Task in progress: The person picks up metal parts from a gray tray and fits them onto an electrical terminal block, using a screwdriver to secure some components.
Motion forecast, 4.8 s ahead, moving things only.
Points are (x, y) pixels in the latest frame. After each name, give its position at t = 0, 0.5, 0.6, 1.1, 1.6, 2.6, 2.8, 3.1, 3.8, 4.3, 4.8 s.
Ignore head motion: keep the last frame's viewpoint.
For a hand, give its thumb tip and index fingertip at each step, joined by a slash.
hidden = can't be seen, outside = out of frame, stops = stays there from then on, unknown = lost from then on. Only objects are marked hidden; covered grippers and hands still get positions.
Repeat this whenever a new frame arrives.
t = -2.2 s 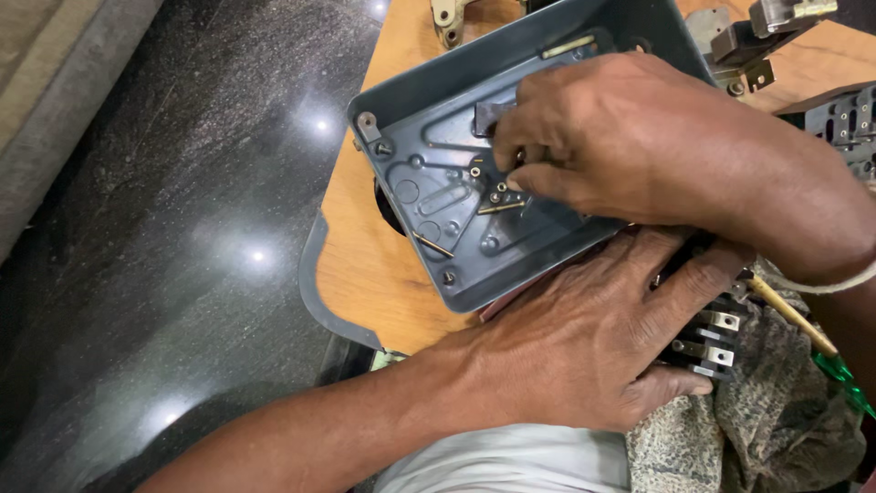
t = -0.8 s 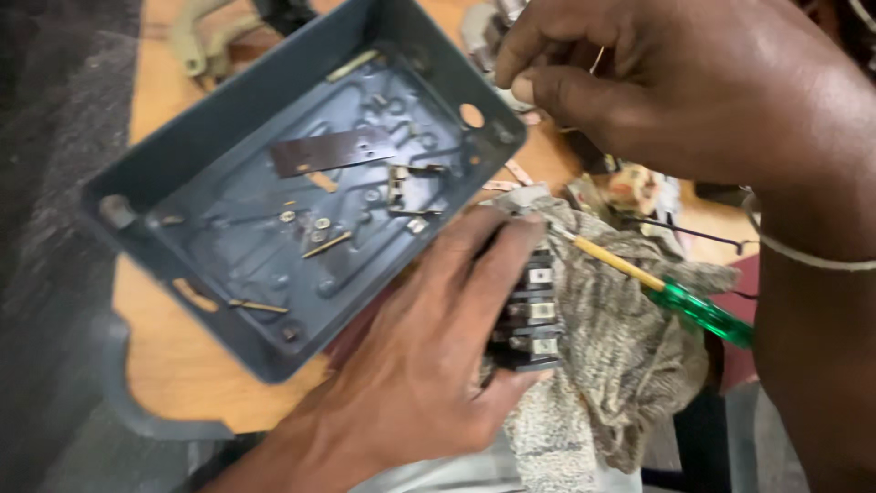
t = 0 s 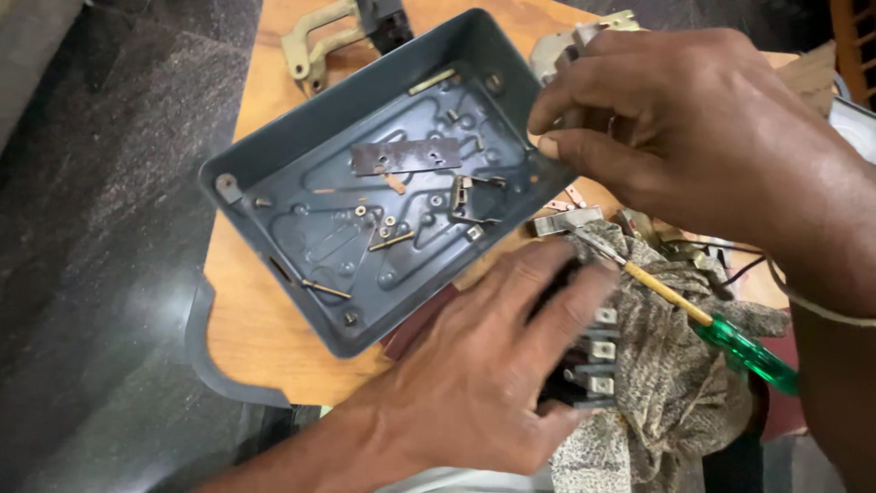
black terminal block: (582, 340) (576, 366) (575, 364) (574, 356) (574, 351) (571, 343) (572, 343) (570, 344) (556, 325) (574, 339) (574, 339)
small square screw clamp: hidden hidden hidden (434, 183) (439, 183) (438, 186) (436, 185) (439, 187) (590, 244) (601, 288) (599, 299)
U-shaped metal bracket: (469, 199) (466, 191) (461, 185) (438, 183) stops
left hand: (586, 409)/(602, 267) (566, 434)/(622, 305) (570, 439)/(616, 306) (575, 438)/(606, 288) (574, 434)/(603, 287) (579, 423)/(589, 277) (582, 424)/(595, 275) (580, 425)/(593, 277) (594, 409)/(561, 254) (599, 318)/(608, 277) (600, 308)/(598, 292)
right hand: (553, 145)/(553, 122) (485, 220)/(481, 170) (470, 206)/(461, 165) (478, 193)/(472, 167) (444, 179)/(426, 158) (453, 180)/(471, 177) (432, 178)/(460, 173) (440, 177)/(468, 179) (606, 251)/(608, 245) (612, 296)/(595, 288) (623, 310)/(613, 277)

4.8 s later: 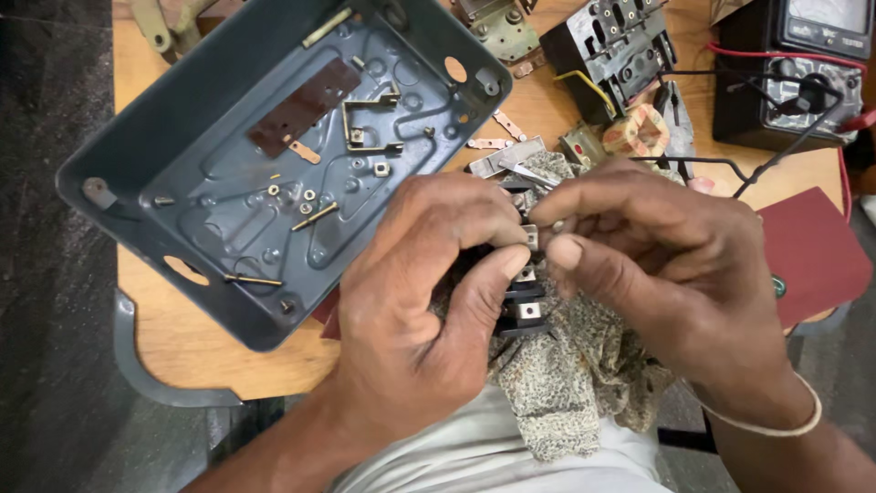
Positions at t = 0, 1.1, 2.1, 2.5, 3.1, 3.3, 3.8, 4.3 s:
black terminal block: (517, 281) (517, 281) (517, 281) (517, 281) (517, 281) (517, 281) (501, 266) (504, 267)
small square screw clamp: (532, 237) (523, 244) (520, 254) (514, 247) (517, 253) (558, 221) (547, 240) (542, 242)
left hand: (522, 251)/(514, 234) (505, 256)/(503, 245) (500, 269)/(491, 242) (502, 262)/(496, 230) (504, 262)/(495, 251) (513, 278)/(502, 228) (520, 308)/(507, 235) (520, 306)/(512, 239)
right hand: (558, 247)/(548, 209) (568, 254)/(550, 229) (541, 257)/(529, 236) (528, 273)/(538, 224) (516, 272)/(530, 225) (562, 239)/(567, 208) (554, 254)/(562, 225) (549, 258)/(556, 227)

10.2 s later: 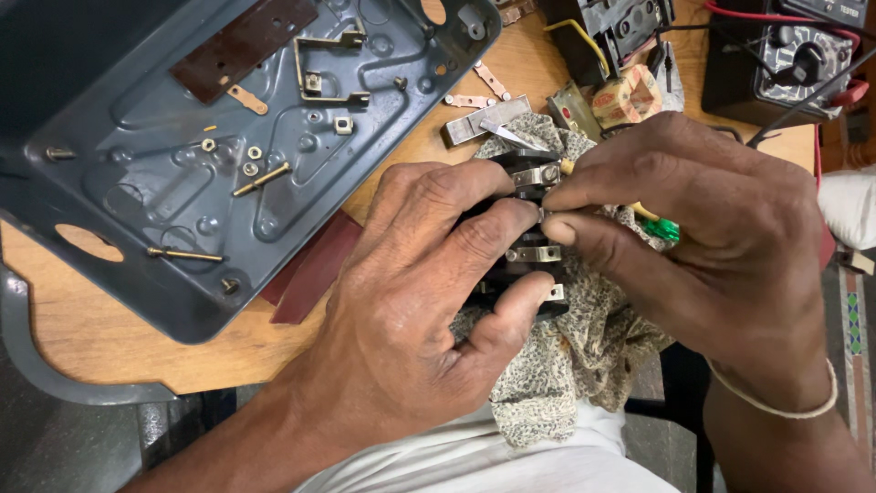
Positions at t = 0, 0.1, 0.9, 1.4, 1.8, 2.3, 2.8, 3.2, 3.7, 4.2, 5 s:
left hand: (535, 293)/(525, 217) (534, 291)/(527, 213) (536, 291)/(523, 213) (535, 293)/(526, 211) (539, 291)/(528, 209) (536, 297)/(525, 212) (535, 291)/(520, 201) (531, 295)/(515, 194) stops
right hand: (546, 223)/(561, 195) (548, 225)/(563, 198) (552, 229)/(566, 196) (546, 224)/(566, 200) (554, 230)/(566, 202) (547, 230)/(561, 202) (539, 219)/(568, 207) (542, 220)/(569, 203) (561, 220)/(578, 188) (549, 220)/(566, 207) (537, 218)/(563, 203)

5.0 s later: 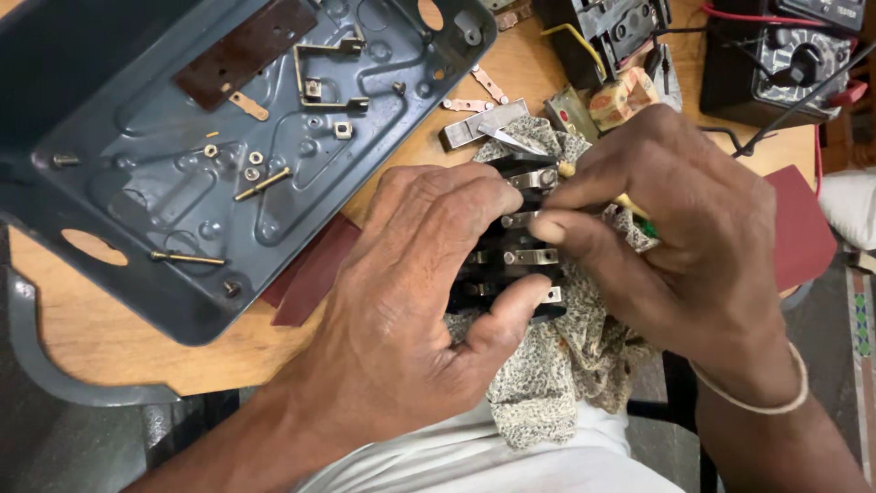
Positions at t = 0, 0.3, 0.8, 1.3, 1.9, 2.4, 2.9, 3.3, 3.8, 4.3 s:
black terminal block: (512, 241) (510, 241) (514, 239) (518, 255) (507, 250) (493, 215) (495, 223) (494, 199) (511, 279) (511, 279)
small square screw clamp: (539, 218) (539, 217) (545, 213) (559, 219) (537, 210) stops
small square screw clamp: (312, 89) (312, 89) (312, 89) (312, 89) (312, 89) (312, 89) (281, 62) (308, 38) (414, 86) (467, 216)
left hand: (529, 295)/(510, 191) (530, 295)/(509, 190) (534, 292)/(515, 189) (537, 301)/(509, 203) (512, 299)/(503, 196) (496, 302)/(505, 195) (549, 324)/(519, 201) (564, 333)/(542, 222) (527, 339)/(524, 237) (482, 244)/(457, 184)
right hand: (536, 217)/(561, 203) (544, 226)/(564, 207) (539, 218)/(574, 203) (576, 222)/(593, 198) (622, 173)/(627, 141) (352, 51)/(330, 21) (345, 60)/(332, 28) (377, 45)/(366, 17) (481, 85)/(463, 66) (535, 197)/(505, 160)

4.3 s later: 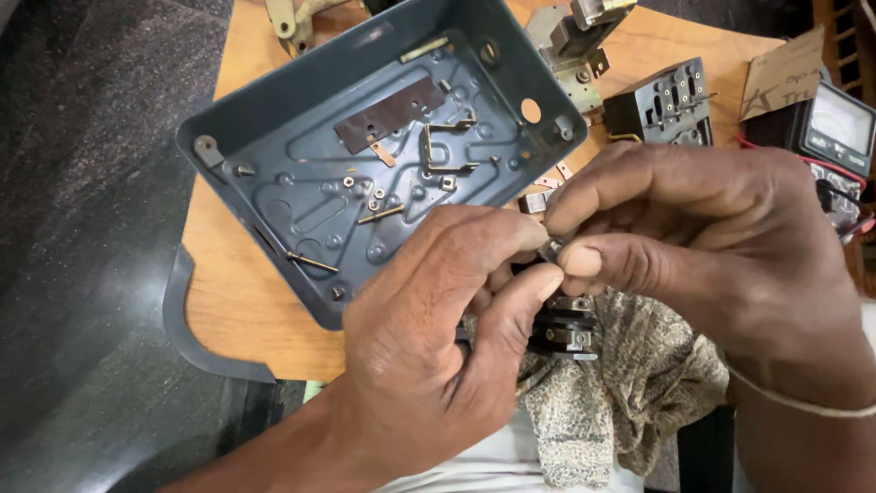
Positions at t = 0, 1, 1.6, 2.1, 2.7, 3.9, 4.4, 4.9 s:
black terminal block: (554, 318) (554, 318) (554, 318) (554, 318) (554, 318) (568, 277) (567, 275) (558, 274)
small square screw clamp: (552, 251) (564, 276) (572, 290) (572, 292) (628, 285) (615, 365) (611, 351) (597, 344)
left hand: (544, 281)/(536, 233) (538, 289)/(549, 261) (533, 294)/(560, 279) (533, 289)/(569, 281) (543, 313)/(555, 267) (587, 372)/(618, 336) (582, 359)/(608, 330) (600, 358)/(588, 322)
right hand: (582, 255)/(560, 225) (571, 296)/(580, 240) (574, 304)/(584, 249) (577, 305)/(599, 255) (629, 301)/(649, 274) (619, 369)/(613, 338) (618, 363)/(610, 328) (606, 355)/(607, 322)

